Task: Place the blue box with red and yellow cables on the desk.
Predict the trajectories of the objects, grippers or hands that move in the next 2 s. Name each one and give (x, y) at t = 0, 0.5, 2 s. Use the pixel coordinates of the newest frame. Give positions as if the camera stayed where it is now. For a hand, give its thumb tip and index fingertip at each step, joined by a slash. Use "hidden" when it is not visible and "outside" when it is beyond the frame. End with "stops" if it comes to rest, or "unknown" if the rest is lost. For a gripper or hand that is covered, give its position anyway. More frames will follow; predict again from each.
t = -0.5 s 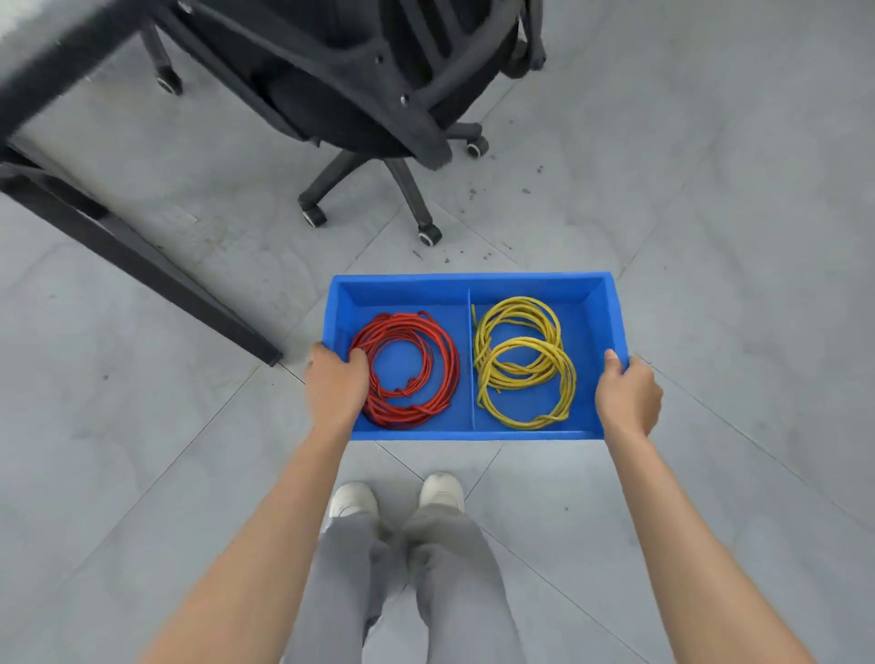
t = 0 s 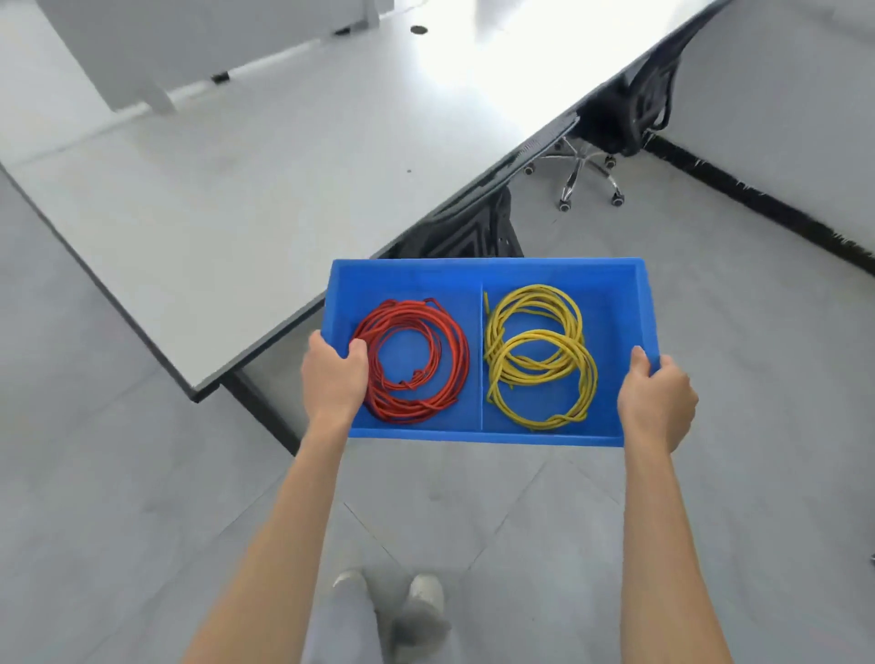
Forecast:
blue box with red and yellow cables: (489, 352) (289, 179) (145, 119)
left hand: (351, 336)/(339, 335) (140, 179)/(130, 199) (50, 148)/(39, 157)
right hand: (645, 347)/(640, 376) (423, 144)/(429, 172) (228, 86)/(235, 100)

